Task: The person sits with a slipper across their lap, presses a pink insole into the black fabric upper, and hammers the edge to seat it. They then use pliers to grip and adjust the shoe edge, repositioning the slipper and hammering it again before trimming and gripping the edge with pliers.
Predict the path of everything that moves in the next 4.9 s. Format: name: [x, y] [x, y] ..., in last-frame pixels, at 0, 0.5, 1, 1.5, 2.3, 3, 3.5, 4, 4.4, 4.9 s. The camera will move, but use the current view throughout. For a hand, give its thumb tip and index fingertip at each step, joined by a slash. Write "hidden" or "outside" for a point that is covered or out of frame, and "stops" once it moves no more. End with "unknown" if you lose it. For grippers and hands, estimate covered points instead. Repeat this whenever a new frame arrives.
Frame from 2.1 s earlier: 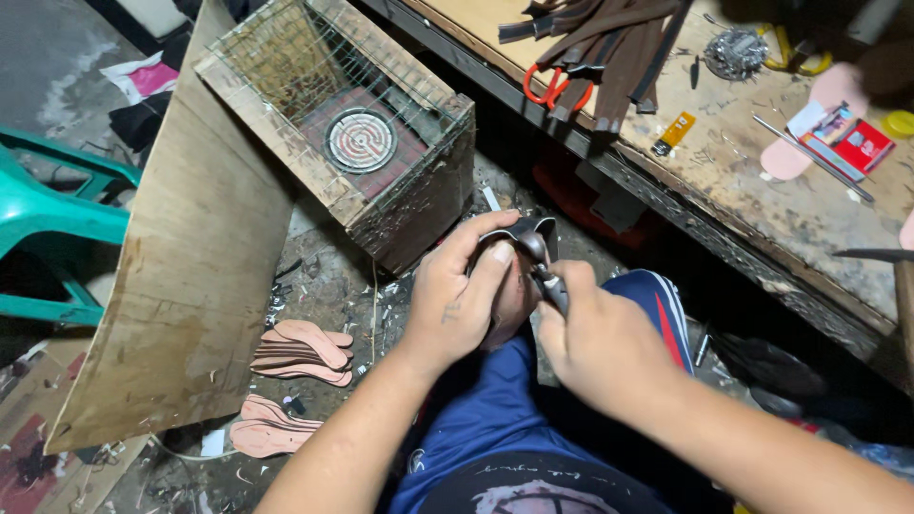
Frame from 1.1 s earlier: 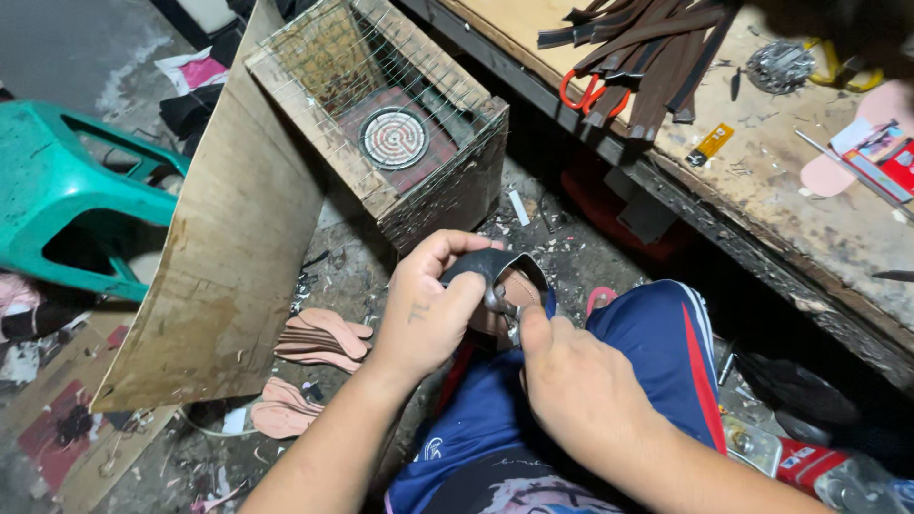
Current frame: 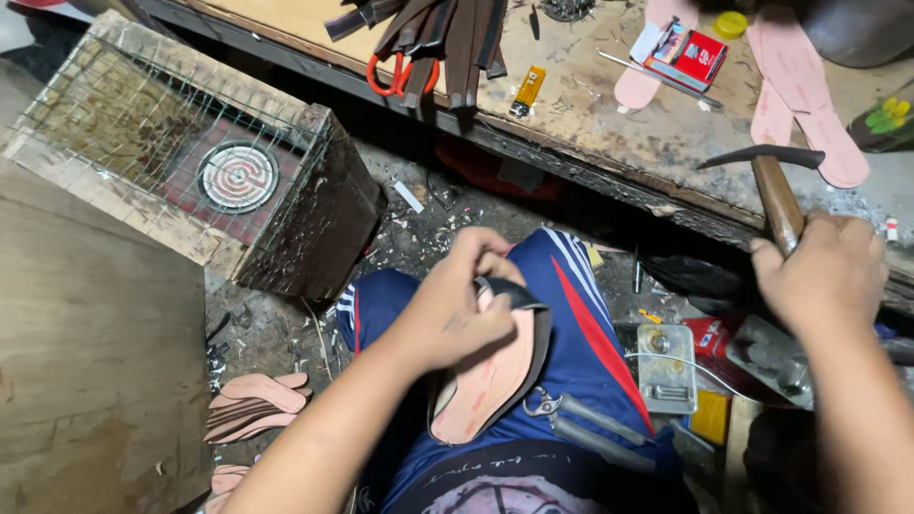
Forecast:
black slipper on a last with pink insole: [493, 364] [509, 352] [508, 342] [505, 345] [491, 344] [471, 347] [472, 357] [495, 364] [488, 274] [455, 315]
metal pliers with gray handles: [578, 418] [578, 418] [578, 418] [578, 418] [578, 418] [578, 418] [578, 418] [578, 418] [551, 417] [575, 342]
wooden-handled hammer: [778, 203] [649, 301] [685, 317] [670, 252] [763, 187] stops
left hand: [501, 303]/[498, 249] [540, 282]/[548, 264] [529, 289]/[538, 275] [529, 287]/[533, 269] [444, 278]/[469, 253] [416, 323]/[427, 303] [415, 316]/[429, 313] [431, 331]/[530, 323] [508, 317]/[472, 250] [508, 329]/[488, 289]
right hand: [755, 251]/[806, 228] [632, 345]/[650, 323] [633, 327]/[648, 303] [656, 285]/[687, 266] [549, 355]/[539, 338] [512, 293]/[507, 284] [515, 299]/[509, 296] [529, 301]/[514, 294] [552, 446]/[550, 387] [569, 374]/[576, 347]

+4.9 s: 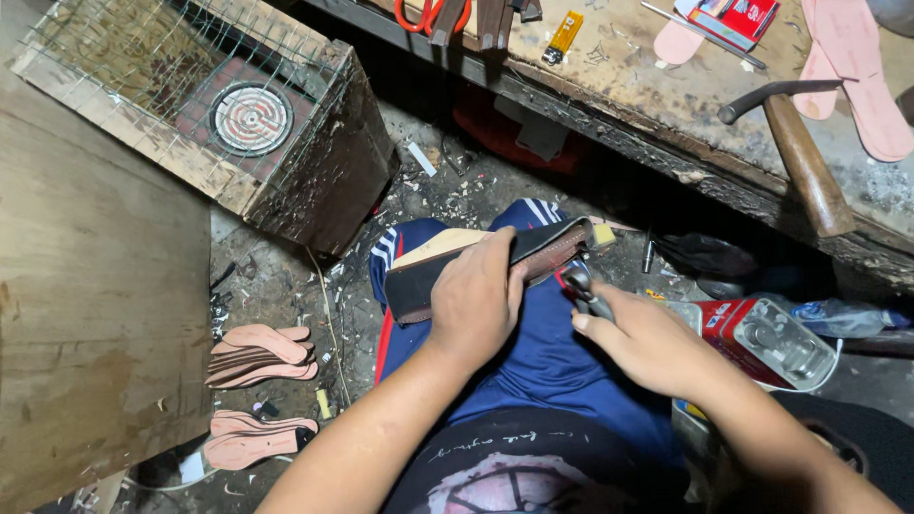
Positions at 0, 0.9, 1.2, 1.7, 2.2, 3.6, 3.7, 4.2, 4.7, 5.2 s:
black slipper on a last with pink insole: [471, 254] [502, 243] [506, 237] [497, 245] [493, 240] [498, 255] [482, 254] [450, 238] stops
metal pliers with gray handles: [588, 296] [550, 252] [544, 243] [547, 274] [553, 246] [579, 334] [545, 290] [436, 285] [436, 291] [447, 289]
left hand: [524, 273]/[508, 229] [511, 240]/[502, 210] [508, 226]/[504, 200] [524, 240]/[521, 215] [531, 251]/[522, 211] [494, 275]/[489, 230] [472, 258]/[461, 222] [393, 285]/[399, 251] [402, 289]/[407, 245] [411, 257]/[410, 234]
right hand: [582, 323]/[589, 301] [537, 261]/[563, 248] [538, 261]/[561, 243] [544, 295]/[568, 280] [551, 270]/[564, 245] [554, 326]/[542, 315] [519, 304]/[527, 287] [438, 299]/[456, 280] [454, 321]/[469, 299] [453, 309]/[454, 280]

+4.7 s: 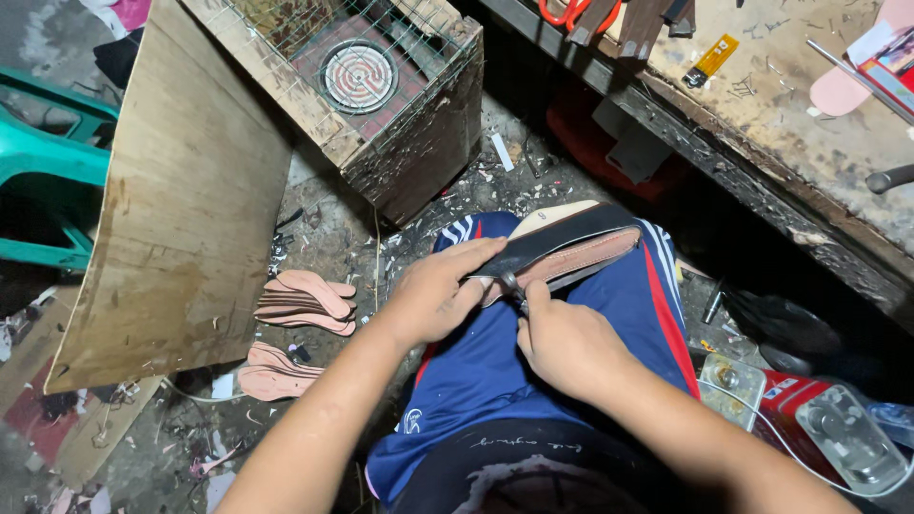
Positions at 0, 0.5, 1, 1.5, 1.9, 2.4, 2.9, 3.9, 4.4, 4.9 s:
black slipper on a last with pink insole: [547, 247] [544, 243] [547, 244] [510, 253] [492, 291] [478, 257] [492, 247] [547, 261] [562, 274] [603, 295]
metal pliers with gray handles: [518, 296] [534, 296] [512, 291] [627, 266] [604, 305] [649, 385] hidden hidden [666, 442] [666, 442]
left hand: [485, 284]/[502, 242] [500, 255]/[502, 231] [481, 295]/[492, 236] [420, 237]/[422, 214] [433, 276]/[448, 279] [444, 248]/[471, 235] [451, 225]/[487, 215] [463, 261]/[475, 244] [558, 304]/[556, 231] [600, 319]/[611, 251]
right hand: [525, 329]/[544, 310] [528, 317]/[535, 288] [513, 307]/[527, 290] [630, 228]/[617, 245] [572, 324]/[583, 296] [633, 415]/[635, 350] [607, 405]/[609, 363] [593, 318]/[573, 277] [614, 285]/[614, 242] [651, 270]/[646, 245]

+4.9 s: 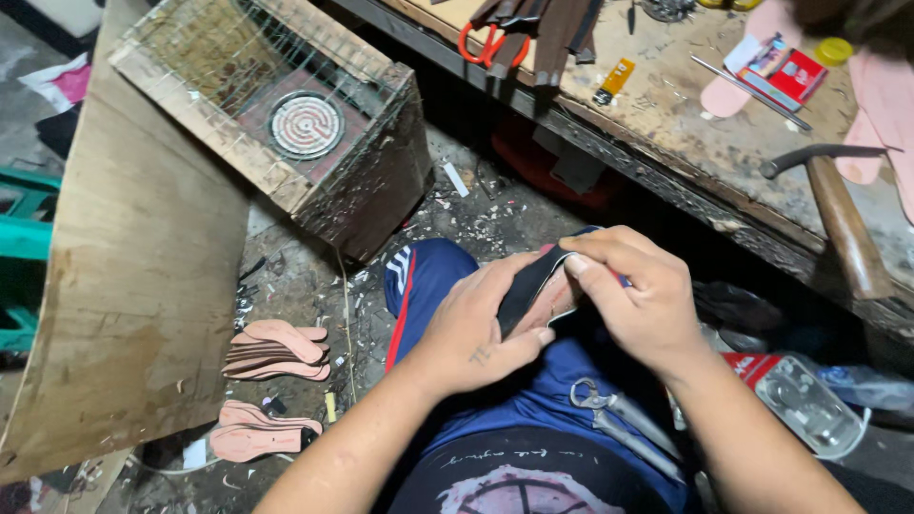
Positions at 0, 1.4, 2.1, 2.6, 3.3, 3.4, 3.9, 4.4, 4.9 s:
black slipper on a last with pink insole: [540, 297] [518, 305] [512, 288] [511, 293] [517, 273] [516, 277] [527, 272] [513, 281] [515, 287]
metal pliers with gray handles: [623, 425] [671, 331] [647, 293] [641, 305] [621, 265] [620, 272] [621, 269] [606, 278] [600, 286]
left hand: [539, 320]/[540, 256] [578, 322]/[599, 271] [573, 296]/[599, 247] [581, 306]/[605, 259] [581, 269]/[588, 235] [580, 280]/[593, 244] [581, 271]/[580, 236] [577, 281]/[587, 247] [574, 290]/[578, 251]
right hand: [577, 268]/[571, 247] [658, 356]/[641, 350] [630, 316]/[632, 289] [622, 321]/[645, 312] [613, 289]/[627, 267] [613, 299]/[629, 280] [591, 275]/[611, 268] [618, 302]/[626, 283] [598, 317]/[611, 301]

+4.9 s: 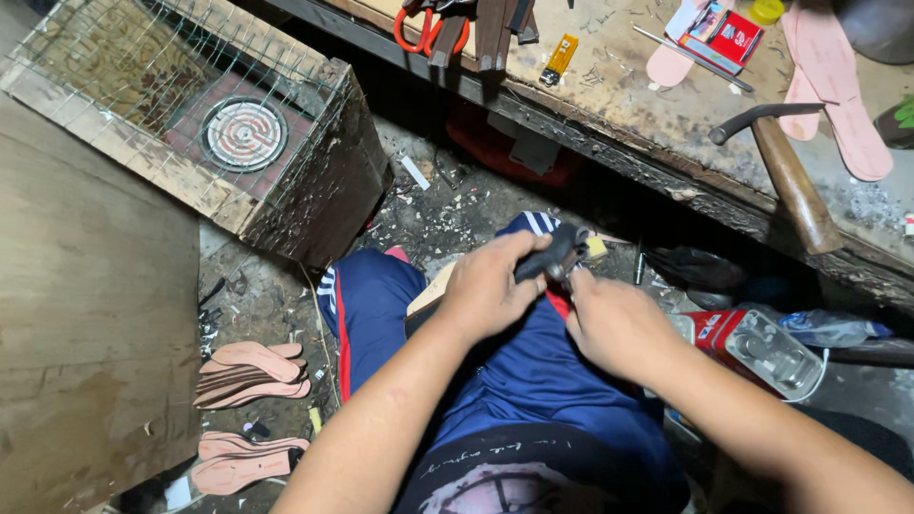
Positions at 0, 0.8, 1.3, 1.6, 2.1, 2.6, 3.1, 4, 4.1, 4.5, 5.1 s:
black slipper on a last with pink insole: [483, 286] [478, 301] [475, 289] [482, 293] [486, 285] [481, 289] [483, 288] [478, 308] [475, 305] [479, 305] [482, 302]
metal pliers with gray handles: [567, 278] [581, 288] [570, 290] [584, 291] [585, 280] [577, 283] [583, 278] [593, 323] [582, 316] [598, 310] [597, 308]
left hand: [543, 282]/[542, 242] [552, 293]/[549, 240] [550, 276]/[552, 238] [557, 282]/[549, 243] [554, 276]/[549, 237] [561, 263]/[551, 245] [568, 267]/[561, 248] [581, 303]/[575, 268] [574, 296]/[571, 268] [577, 295]/[568, 275] [580, 292]/[575, 275]
right hand: [569, 305]/[581, 287] [585, 311]/[593, 289] [576, 321]/[587, 299] [587, 310]/[584, 275] [569, 290]/[581, 272] [575, 307]/[592, 289] [586, 302]/[597, 290] [603, 353]/[616, 336] [589, 352]/[602, 334] [601, 332]/[613, 320] [598, 327]/[607, 318]

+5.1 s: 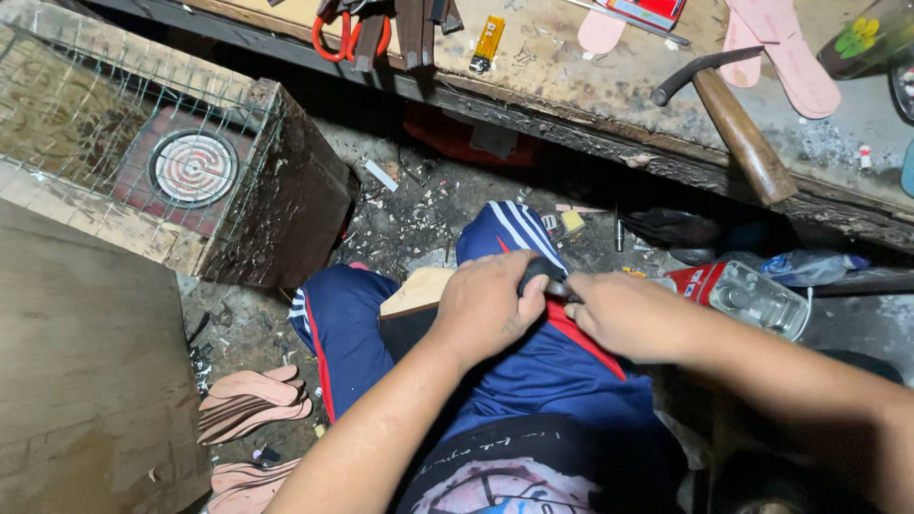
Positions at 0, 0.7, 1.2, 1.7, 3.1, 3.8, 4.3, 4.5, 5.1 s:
black slipper on a last with pink insole: [446, 307] [447, 303] [450, 296] [447, 292] [477, 274] [455, 298] stops
metal pliers with gray handles: [566, 291] [564, 292] [557, 285] [542, 288] [555, 392] [560, 375] stops
wooden-handled hammer: [735, 126] [735, 126] [735, 126] [735, 126] [735, 126] [670, 148] [482, 226] [502, 234] [504, 241]
left hand: [541, 282]/[535, 264] [539, 282]/[536, 260] [530, 270]/[533, 256] [527, 266]/[534, 247] [510, 263]/[505, 241] [429, 220]/[455, 214] [412, 185]/[468, 209] [396, 187]/[461, 205] [388, 183]/[464, 201]
right hand: [568, 312]/[577, 300] [564, 318]/[579, 305] [549, 312]/[562, 295] [530, 308]/[553, 297] [551, 398]/[563, 363] [629, 217]/[658, 185] [519, 271]/[532, 218] [484, 259]/[493, 209] [490, 280]/[498, 237]

